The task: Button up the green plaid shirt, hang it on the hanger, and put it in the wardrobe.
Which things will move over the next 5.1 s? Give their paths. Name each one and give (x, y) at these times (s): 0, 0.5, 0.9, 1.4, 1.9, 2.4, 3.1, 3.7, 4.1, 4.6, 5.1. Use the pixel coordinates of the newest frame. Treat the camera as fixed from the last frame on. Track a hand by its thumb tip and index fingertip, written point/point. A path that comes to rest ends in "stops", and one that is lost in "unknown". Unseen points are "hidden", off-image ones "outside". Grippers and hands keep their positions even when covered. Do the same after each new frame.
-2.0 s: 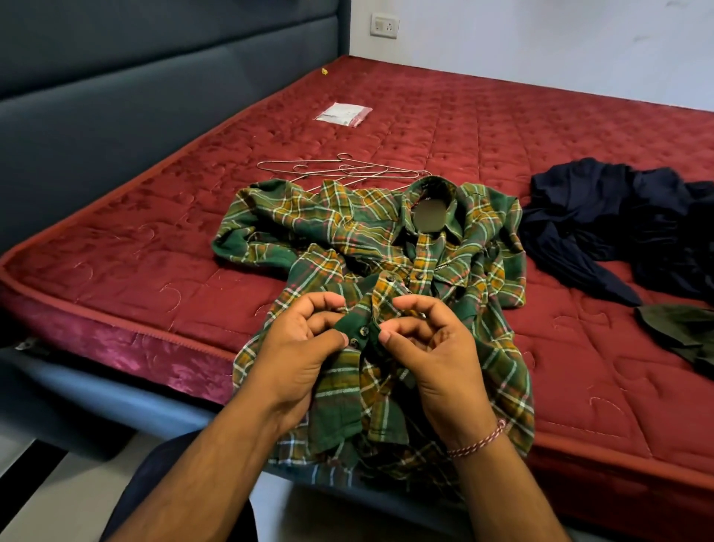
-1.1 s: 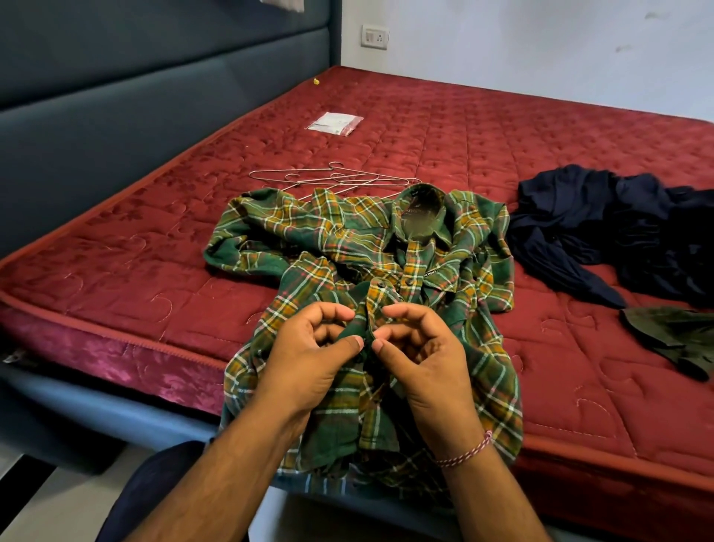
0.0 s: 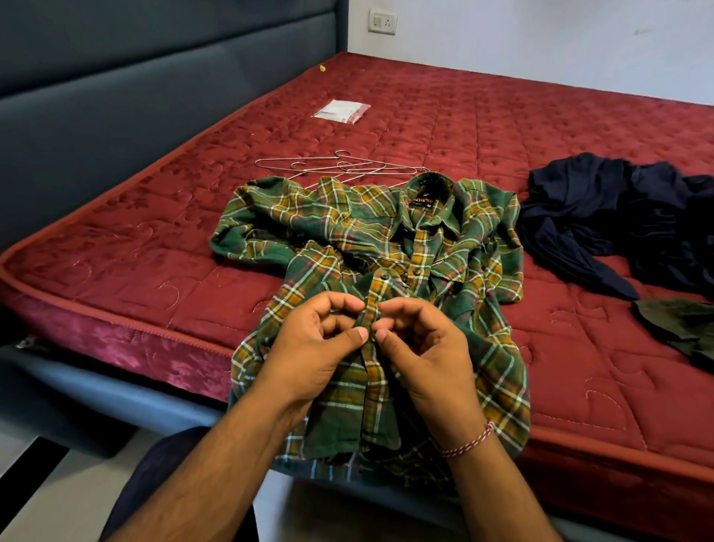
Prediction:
green plaid shirt: (379, 300) (377, 304) (379, 308) (392, 322) (373, 313) (378, 294) (382, 294) (391, 301) (394, 305) (413, 314) (395, 304)
wire hanger: (359, 171) (359, 171) (359, 171) (359, 171) (359, 171) (351, 173) (369, 79) (343, 170) (395, 173) (442, 147) (453, 159)
left hand: (364, 334)/(362, 309) (341, 310)/(349, 298) (370, 322)/(361, 319) (383, 287)/(377, 281) (329, 171)/(334, 169) (329, 205)/(317, 196) (303, 143)/(323, 135) (249, 204)/(237, 164) (336, 211)/(321, 183) (400, 185)/(350, 164) (364, 162)/(358, 167)
right hand: (377, 335)/(382, 309) (390, 324)/(393, 306) (419, 327)/(427, 308) (459, 359)/(463, 354) (423, 226)/(420, 217) (428, 231)/(431, 214) (442, 213)/(440, 182) (468, 189)/(461, 160) (441, 165)/(432, 145) (515, 123)/(502, 133) (548, 122)/(544, 130)

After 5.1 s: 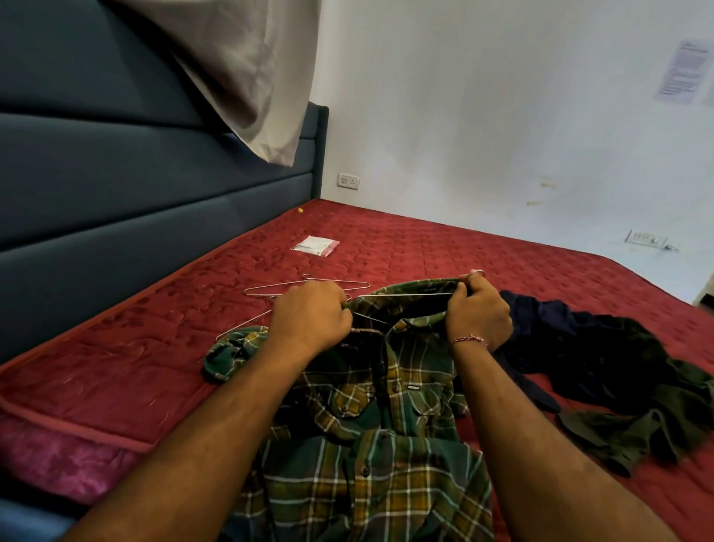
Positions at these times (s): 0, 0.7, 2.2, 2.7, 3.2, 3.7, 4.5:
green plaid shirt: (368, 419) (350, 419) (351, 412) (353, 414) (352, 416) stops
wire hanger: (407, 304) (373, 321) (344, 330) stops
left hand: (345, 304)/(340, 307) (348, 310)/(349, 323) (346, 343)/(344, 340) (345, 352)/(342, 348) (346, 349)/(344, 350) (342, 348)/(340, 346) (337, 347)/(343, 353)
right hand: (467, 283)/(466, 287) (394, 301)/(391, 305) (375, 344)/(372, 349) (356, 352)/(357, 351) (350, 353)/(352, 348) (347, 349)/(349, 343) (343, 352)/(348, 350)

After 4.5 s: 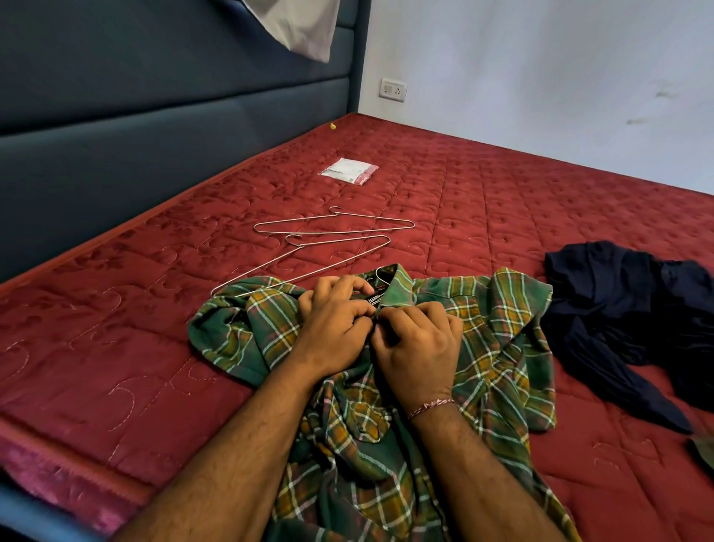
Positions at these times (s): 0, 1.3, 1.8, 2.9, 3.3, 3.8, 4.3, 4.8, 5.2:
green plaid shirt: (379, 413) (380, 415) (385, 416) (390, 406) (400, 407) outside hidden hidden hidden
wire hanger: (378, 295) (378, 295) (378, 295) (380, 284) (417, 276) hidden hidden hidden hidden
left hand: (368, 315)/(376, 322) (371, 307)/(372, 299) (381, 309)/(376, 321) (379, 322)/(377, 329) (392, 247)/(381, 265) unknown
right hand: (377, 323)/(384, 320) (394, 319)/(395, 316) (390, 314)/(385, 304) (376, 273)/(372, 264) (428, 245)/(444, 242) unknown

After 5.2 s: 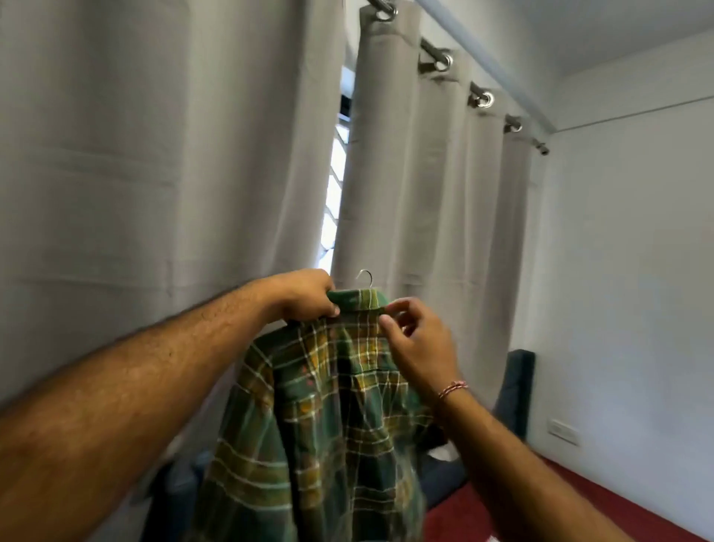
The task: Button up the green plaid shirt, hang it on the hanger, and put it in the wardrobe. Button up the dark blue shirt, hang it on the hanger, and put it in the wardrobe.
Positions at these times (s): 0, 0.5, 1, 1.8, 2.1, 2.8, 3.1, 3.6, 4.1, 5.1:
green plaid shirt: (329, 425) outside hidden hidden hidden hidden hidden hidden hidden hidden
wire hanger: (365, 291) outside hidden hidden hidden hidden hidden hidden hidden hidden
left hand: (341, 312)/(331, 319) outside unknown
right hand: (381, 317)/(383, 314) (89, 181)/(77, 183) outside unknown

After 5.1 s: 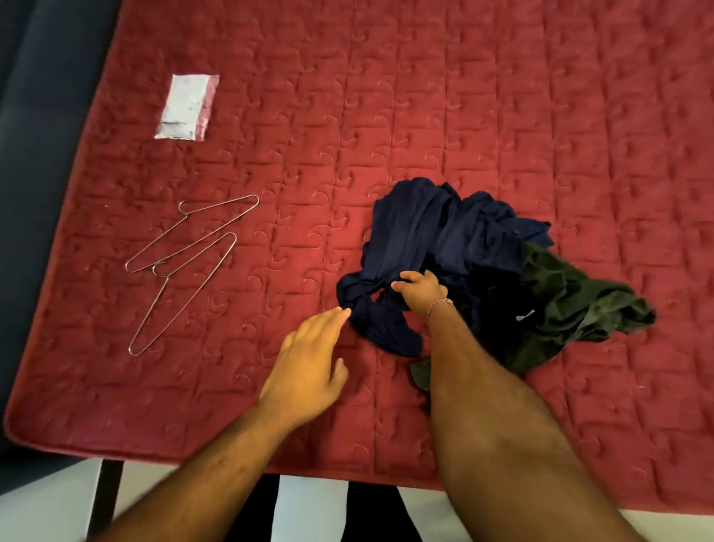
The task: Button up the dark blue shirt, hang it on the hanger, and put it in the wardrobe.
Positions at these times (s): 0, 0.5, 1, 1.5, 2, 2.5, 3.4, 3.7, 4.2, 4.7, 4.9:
dark blue shirt: (446, 257) (400, 259) (45, 301) (13, 299) (5, 238) (133, 269) outside (32, 368) outside outside outside
left hand: (337, 364)/(344, 309) (312, 327)/(300, 276) (98, 158)/(112, 145) outside outside outside outside outside outside outside outside
right hand: (391, 283)/(400, 276) (334, 279)/(329, 275) (39, 195)/(80, 83) (34, 98)/(44, 106) outside/(129, 83) (181, 114)/(183, 116) outside (26, 45)/(40, 65) (144, 139)/(146, 129) (123, 165)/(97, 180) (97, 135)/(57, 150)

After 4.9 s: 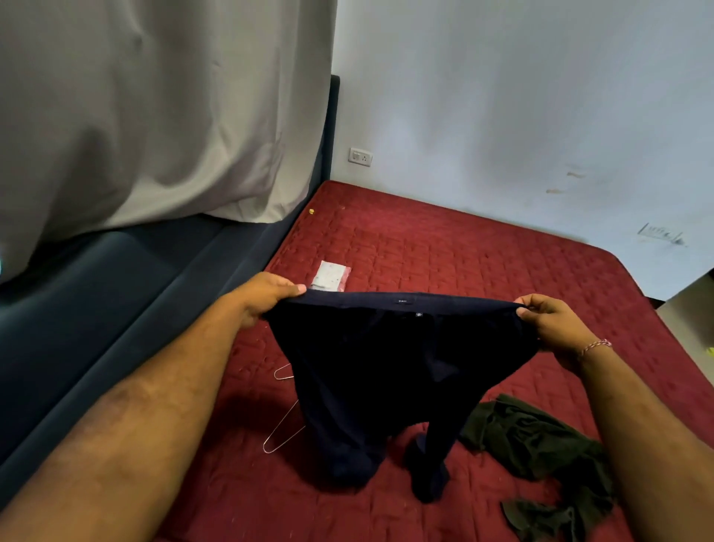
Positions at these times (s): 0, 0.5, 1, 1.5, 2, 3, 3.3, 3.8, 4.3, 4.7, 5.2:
dark blue shirt: (390, 369) (408, 380) (450, 364) (452, 379) (421, 472) (364, 480) (359, 487) stops
left hand: (307, 294)/(300, 303) (302, 236)/(305, 240) (313, 225)/(309, 227) (313, 211)/(318, 228) (255, 241)/(271, 233) (375, 445)/(372, 439) (376, 457)/(378, 450) (377, 460)/(378, 461) (375, 455)/(375, 458) stops
right hand: (519, 312)/(511, 313) (533, 336)/(546, 345) (568, 314)/(572, 327) (582, 338)/(584, 342) (641, 377)/(639, 388) (398, 452)/(402, 465) (390, 459)/(393, 471) (382, 461)/(386, 463) stops

